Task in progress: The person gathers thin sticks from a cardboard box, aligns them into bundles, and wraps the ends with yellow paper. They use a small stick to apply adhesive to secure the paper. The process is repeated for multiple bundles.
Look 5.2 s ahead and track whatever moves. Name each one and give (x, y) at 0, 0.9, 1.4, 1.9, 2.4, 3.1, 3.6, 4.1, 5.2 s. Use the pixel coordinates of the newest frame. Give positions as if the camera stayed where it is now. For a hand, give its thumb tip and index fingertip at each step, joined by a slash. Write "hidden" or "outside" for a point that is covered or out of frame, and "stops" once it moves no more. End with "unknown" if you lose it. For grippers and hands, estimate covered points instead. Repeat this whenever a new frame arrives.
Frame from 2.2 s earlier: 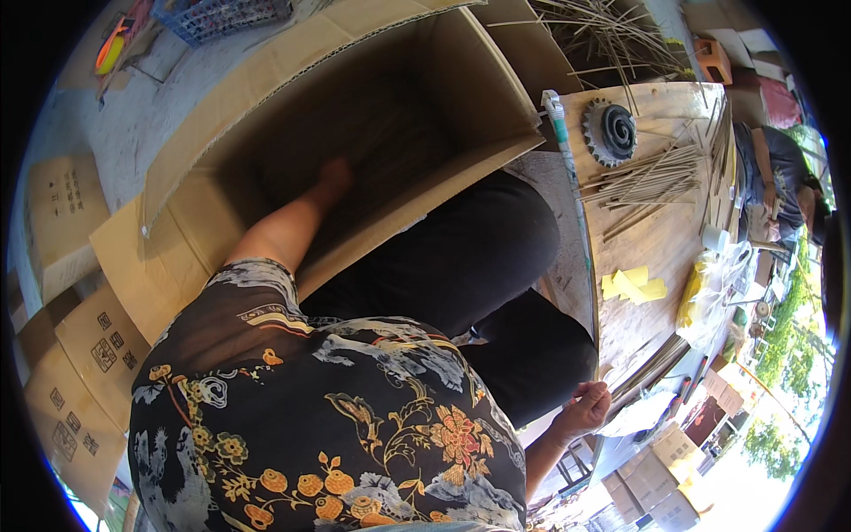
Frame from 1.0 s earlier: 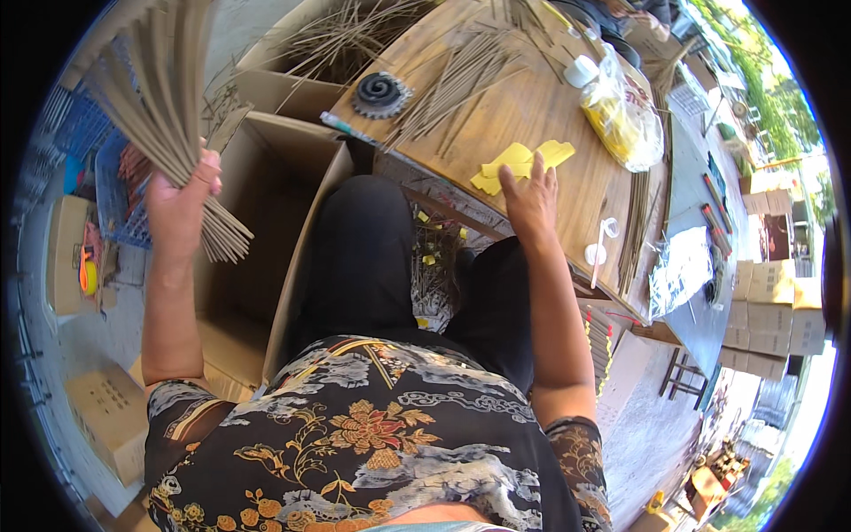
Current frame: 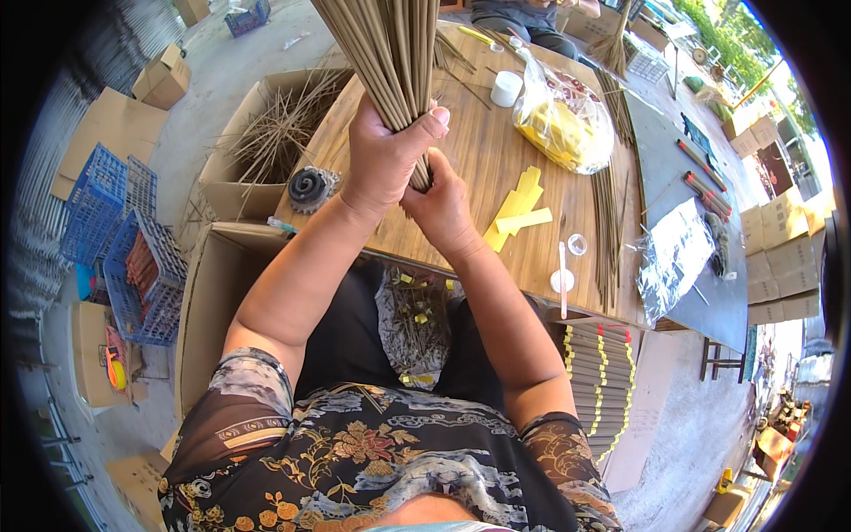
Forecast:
bundle of thin brown sticks: (396, 86) (382, 165) (416, 141) (419, 144) (418, 147) (430, 144) (405, 187) (405, 195) (429, 176)
left hand: (439, 114)/(426, 89) (376, 97)/(383, 91) (360, 120)/(398, 117) (394, 139)/(407, 133) (398, 144)/(401, 146) (403, 155)/(409, 153) (387, 129)/(418, 131) (403, 141)/(422, 140) (398, 151)/(407, 142)
right hand: (390, 184)/(412, 156) (383, 239)/(393, 238) (436, 202)/(451, 196) (439, 207)/(453, 202) (447, 206)/(462, 198) (450, 207)/(464, 202) (408, 251)/(411, 255) (403, 251)/(408, 252) (433, 234)/(435, 235)

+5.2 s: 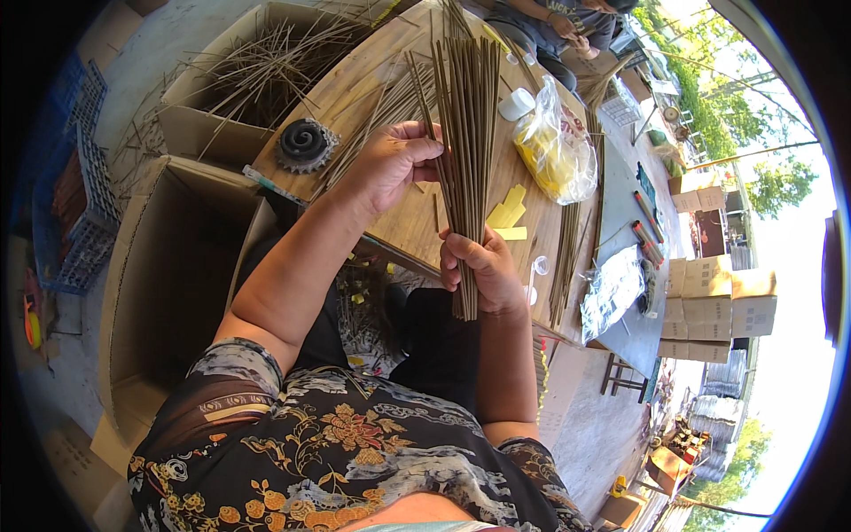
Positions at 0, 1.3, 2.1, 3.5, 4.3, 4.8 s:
bundle of thin brown sticks: (465, 180) (491, 184) (437, 197) (434, 202) (353, 144) (386, 136)
left hand: (439, 142)/(451, 136) (374, 64)/(375, 62) (443, 157)/(466, 157) (443, 153)/(462, 142) (342, 50)/(360, 38) (405, 61)/(416, 38)
right hand: (454, 238)/(450, 237) (468, 250)/(466, 245) (446, 237)/(428, 239) (433, 245)/(420, 230) (400, 246)/(400, 232) (455, 216)/(445, 200)

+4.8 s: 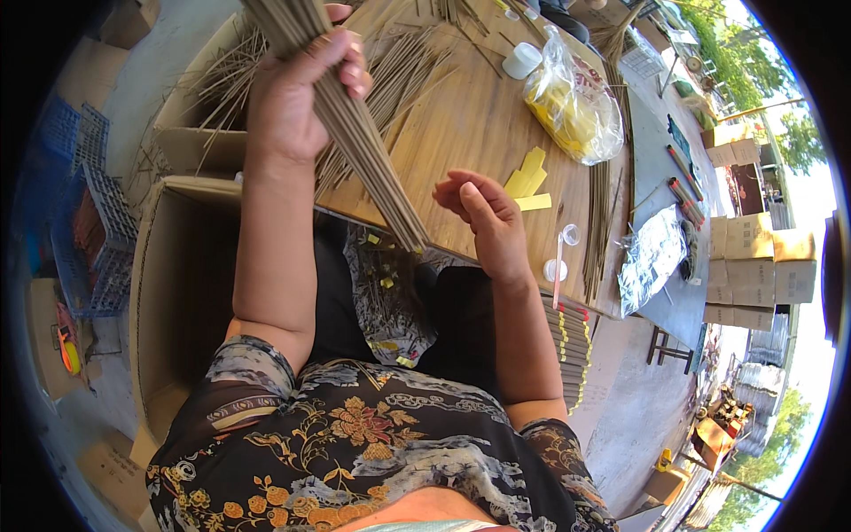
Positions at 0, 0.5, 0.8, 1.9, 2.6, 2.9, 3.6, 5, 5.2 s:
bundle of thin brown sticks: (346, 120) (498, 87) (485, 86) (436, 131) (436, 144) (434, 155) (444, 170) (333, 174) (355, 161)
left hand: (342, 34)/(356, 6) (517, 127)/(504, 99) (509, 120)/(496, 100) (436, 63)/(419, 27) (372, 36)/(367, 25) (417, 73)/(408, 56) outside (604, 265)/(617, 266) (611, 254)/(627, 249)
right hand: (457, 192)/(446, 176) (433, 148)/(466, 111) (425, 154)/(437, 131) (432, 211)/(446, 204) (438, 224)/(452, 213) (439, 231)/(453, 221) (446, 250)/(458, 240) (367, 301)/(362, 281) (383, 301)/(380, 283)

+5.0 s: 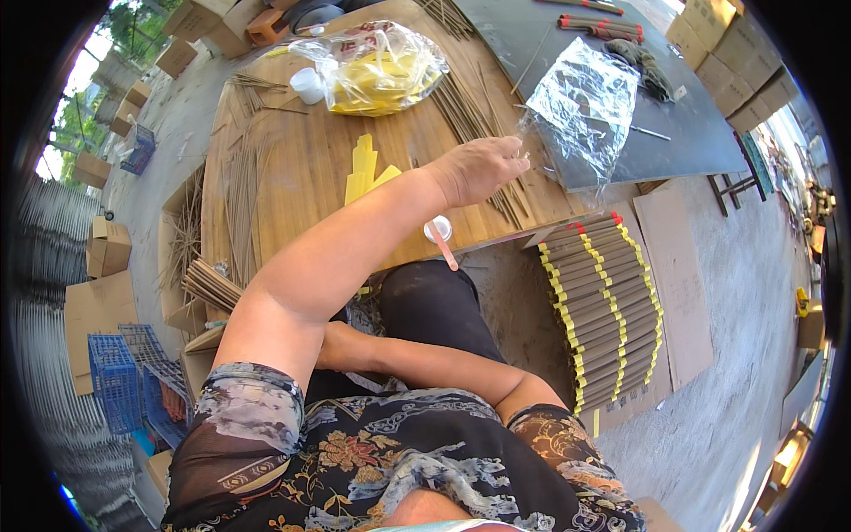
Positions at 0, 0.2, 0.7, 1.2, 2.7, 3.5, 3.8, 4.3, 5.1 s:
bundle of thin brown sticks: (229, 295) (229, 281) (283, 251) (217, 208) (237, 266) (218, 282) (220, 282) (221, 195) (236, 263)
single thin brown stick: hidden hidden hidden hidden hidden (267, 190) (258, 219) hidden hidden
left hand: (506, 175)/(525, 162) (488, 160)/(503, 138) (195, 267)/(167, 238) (213, 224)/(206, 190) (207, 237)/(221, 235) (189, 250)/(196, 252) (193, 252)/(198, 253) (219, 211)/(219, 212) (208, 225)/(218, 229)
right hand: (311, 357)/(304, 344) (316, 353)/(313, 340) (298, 328)/(305, 318) (259, 264)/(257, 240) (252, 269)/(266, 270) (278, 230)/(294, 215) (259, 240)/(277, 244) (259, 259)/(262, 222) (259, 305)/(272, 305)

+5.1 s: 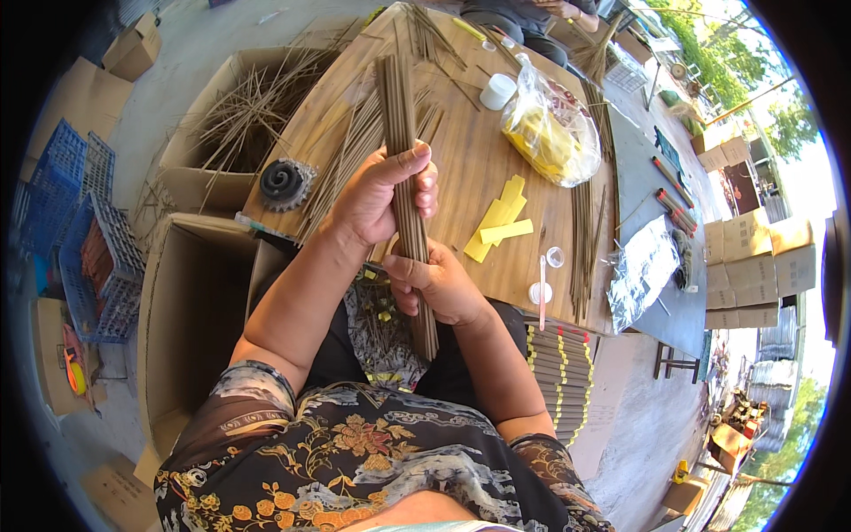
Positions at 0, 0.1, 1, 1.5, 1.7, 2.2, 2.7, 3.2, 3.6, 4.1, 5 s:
bundle of thin brown sticks: (407, 206) (398, 188) (400, 216) (395, 231) (394, 226) (392, 226) (390, 225) (385, 232) (388, 231) (392, 226) (386, 229)
left hand: (427, 149)/(422, 159) (424, 153)/(418, 161) (420, 157)/(414, 159) (409, 144)/(410, 151) (410, 147)/(409, 155) (407, 142)/(406, 152) (403, 148)/(402, 155) (394, 140)/(397, 142) (400, 142)/(402, 148) (404, 150)/(398, 157) (394, 143)/(390, 151)
right hand: (392, 262)/(391, 267) (389, 249)/(398, 254) (383, 266)/(396, 263) (387, 270)/(387, 274) (382, 271)/(387, 272) (377, 273)/(391, 282) (378, 275)/(393, 282) (380, 282)/(392, 293) (374, 283)/(392, 288) (385, 275)/(402, 282) (372, 279)/(387, 286)

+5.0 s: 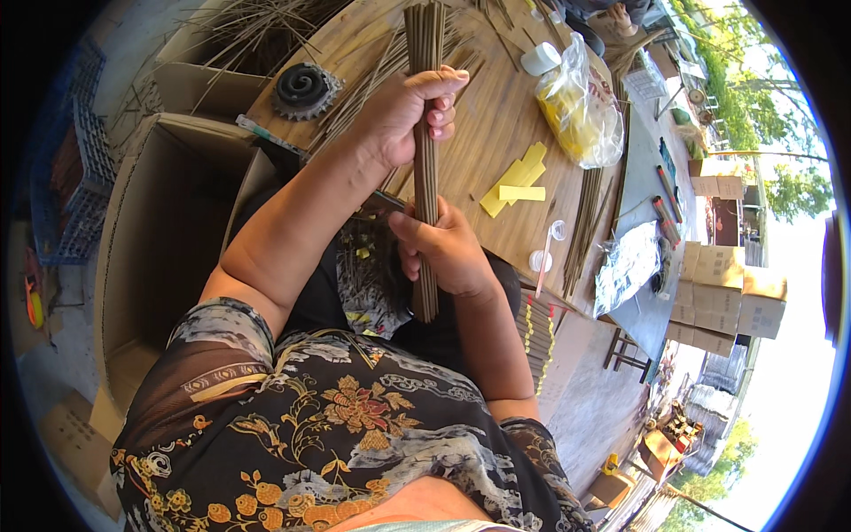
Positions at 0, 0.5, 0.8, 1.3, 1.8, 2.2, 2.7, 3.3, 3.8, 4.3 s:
bundle of thin brown sticks: (425, 162) (424, 163) (427, 167) (424, 158) (418, 158) (413, 154) (393, 146) (370, 131) (391, 146) (398, 137)
single thin brown stick: hidden hidden hidden hidden hidden hidden (453, 254) (475, 153) (459, 128) (459, 128)
left hand: (461, 77)/(452, 83) (458, 75)/(447, 81) (459, 72)/(451, 83) (459, 73)/(452, 84) (448, 89)/(430, 121) (441, 87)/(427, 116) (391, 50)/(387, 83) (363, 38)/(351, 73) (406, 66)/(404, 92) (415, 75)/(415, 108)
right hand: (395, 214)/(408, 224) (401, 214)/(411, 224) (400, 221)/(411, 231) (395, 215)/(409, 222) (419, 210)/(423, 200) (430, 198)/(438, 196) (441, 226)/(450, 230) (474, 155)/(472, 170) (376, 209)/(384, 222) (385, 192)/(404, 188)

